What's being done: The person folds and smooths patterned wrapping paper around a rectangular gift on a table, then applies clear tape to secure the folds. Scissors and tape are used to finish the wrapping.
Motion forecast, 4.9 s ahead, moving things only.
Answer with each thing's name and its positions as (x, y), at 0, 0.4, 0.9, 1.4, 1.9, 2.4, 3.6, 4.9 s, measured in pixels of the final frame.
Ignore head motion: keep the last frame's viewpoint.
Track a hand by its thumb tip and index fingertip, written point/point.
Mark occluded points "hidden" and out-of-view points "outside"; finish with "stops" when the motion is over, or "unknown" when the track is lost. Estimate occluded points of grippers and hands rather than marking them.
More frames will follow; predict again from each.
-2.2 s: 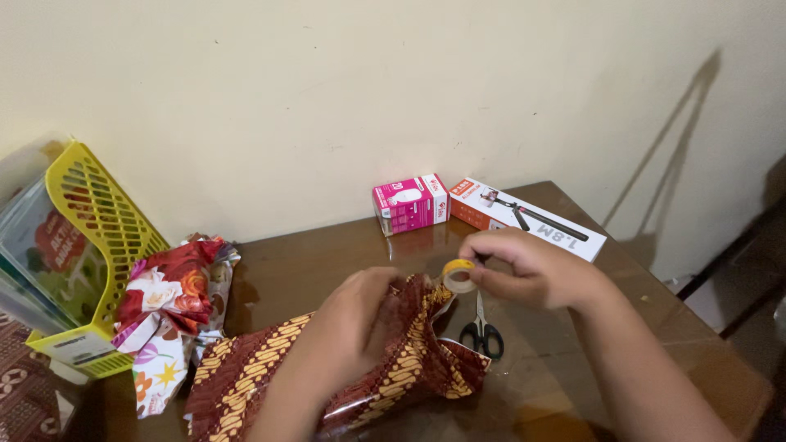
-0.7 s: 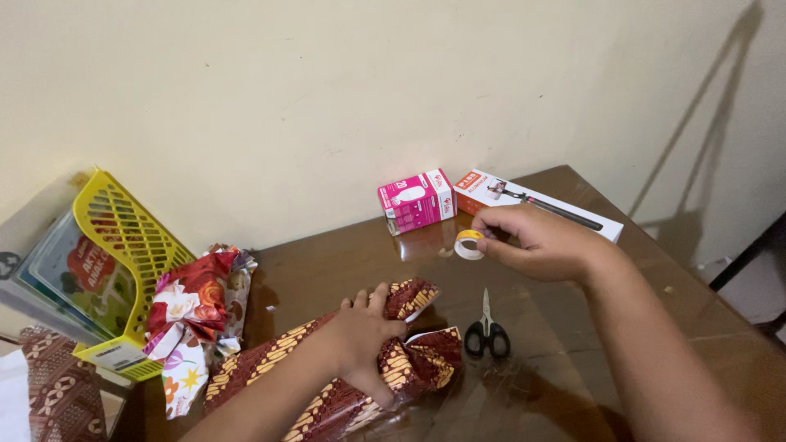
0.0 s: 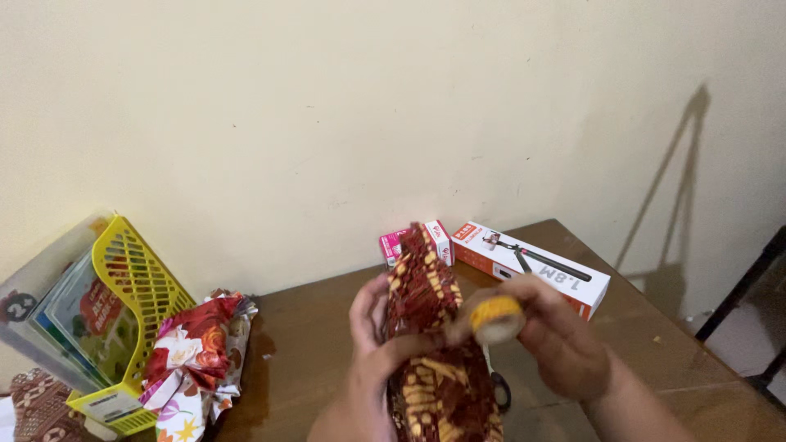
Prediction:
gift in maroon and gold batik paper: (436, 362) (424, 366) (428, 371) (422, 383) (418, 387) (422, 386) (421, 389) (415, 377)
tape roll with yellow core: (496, 319) (469, 329) (465, 331) (462, 332) (458, 336) (466, 341) (462, 345) (451, 343)
left hand: (453, 396)/(430, 336) (431, 396)/(427, 348) (411, 369)/(392, 333) (408, 354)/(406, 344) (399, 350)/(394, 342) (403, 364)/(401, 351) (377, 400)/(397, 368) (401, 440)/(415, 358)
right hand: (530, 327)/(492, 308) (495, 340)/(466, 316) (488, 338)/(467, 314) (482, 336)/(463, 316) (474, 339)/(454, 325) (487, 346)/(468, 325) (474, 340)/(466, 332) (459, 338)/(457, 326)

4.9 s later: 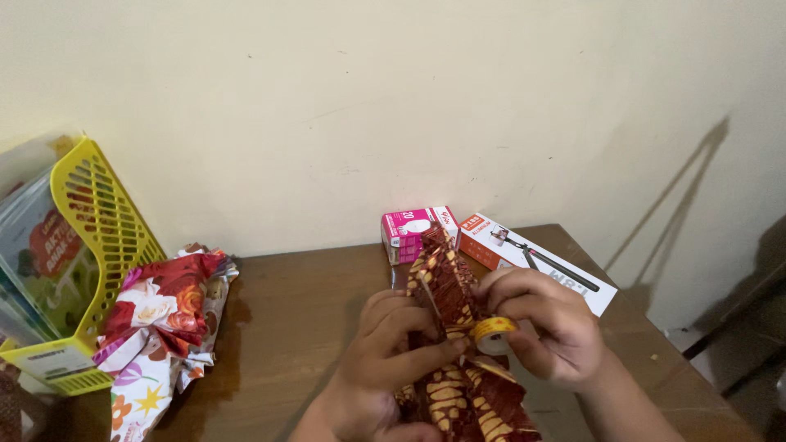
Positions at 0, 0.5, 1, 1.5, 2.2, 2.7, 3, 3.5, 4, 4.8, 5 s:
gift in maroon and gold batik paper: (454, 368) (448, 368) (446, 353) (445, 356) (434, 358) (424, 377) (416, 383) (404, 379) (397, 381) (401, 379) (403, 375)
tape roll with yellow core: (494, 335) (489, 339) (499, 331) (503, 336) (474, 348) (456, 356) (450, 362) (448, 365) (442, 377) (448, 373) (447, 366)
black-handled scissors: hidden (526, 376) (526, 376) (526, 376) (526, 376) (526, 376) (526, 376) (526, 376) (502, 378) (483, 379) (487, 369)
left hand: (442, 439)/(458, 348) (446, 392)/(451, 348) (460, 371)/(452, 346) (458, 376)/(453, 349) (427, 367)/(434, 362) (421, 371)/(440, 339) (413, 377)/(435, 361) (428, 382)/(437, 366) (419, 356)/(433, 374) (420, 369)/(435, 376) (414, 388)/(427, 372)
right hand: (507, 330)/(501, 317) (500, 333)/(493, 330) (516, 329)/(500, 337) (510, 331)/(509, 342) (473, 345)/(477, 356) (455, 343)/(445, 349) (451, 354)/(451, 365) (454, 370)/(456, 382) (442, 369)/(445, 384) (479, 426)/(482, 409) (485, 400)/(488, 395)

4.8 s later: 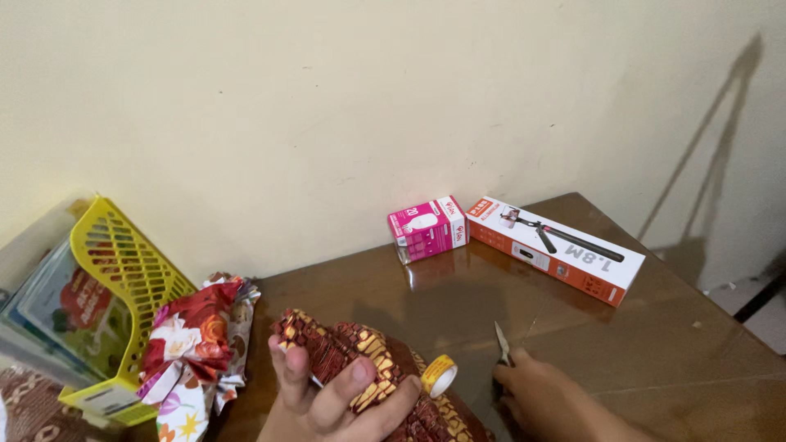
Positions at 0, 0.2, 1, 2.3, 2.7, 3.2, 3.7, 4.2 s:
tape roll with yellow core: (438, 374) (440, 366) (436, 357) (434, 358) (435, 359) (437, 352) (436, 349) hidden
black-handled scissors: (507, 361) (510, 351) (492, 374) (571, 406) (514, 413) (478, 398) (479, 389) (496, 378)
left hand: (411, 372)/(422, 379) (410, 390)/(417, 375) (406, 388)/(413, 368) (403, 395)/(412, 368) (400, 384)/(413, 367) (410, 390)/(415, 365) (407, 385)/(417, 363) (406, 378)/(415, 362)
right hand: (509, 408)/(511, 390) (513, 382)/(516, 376) (509, 389)/(515, 388) (619, 391)/(574, 402) (560, 361)/(523, 439) (505, 372)/(490, 440) (489, 378)/(494, 428) (498, 388)/(496, 409)

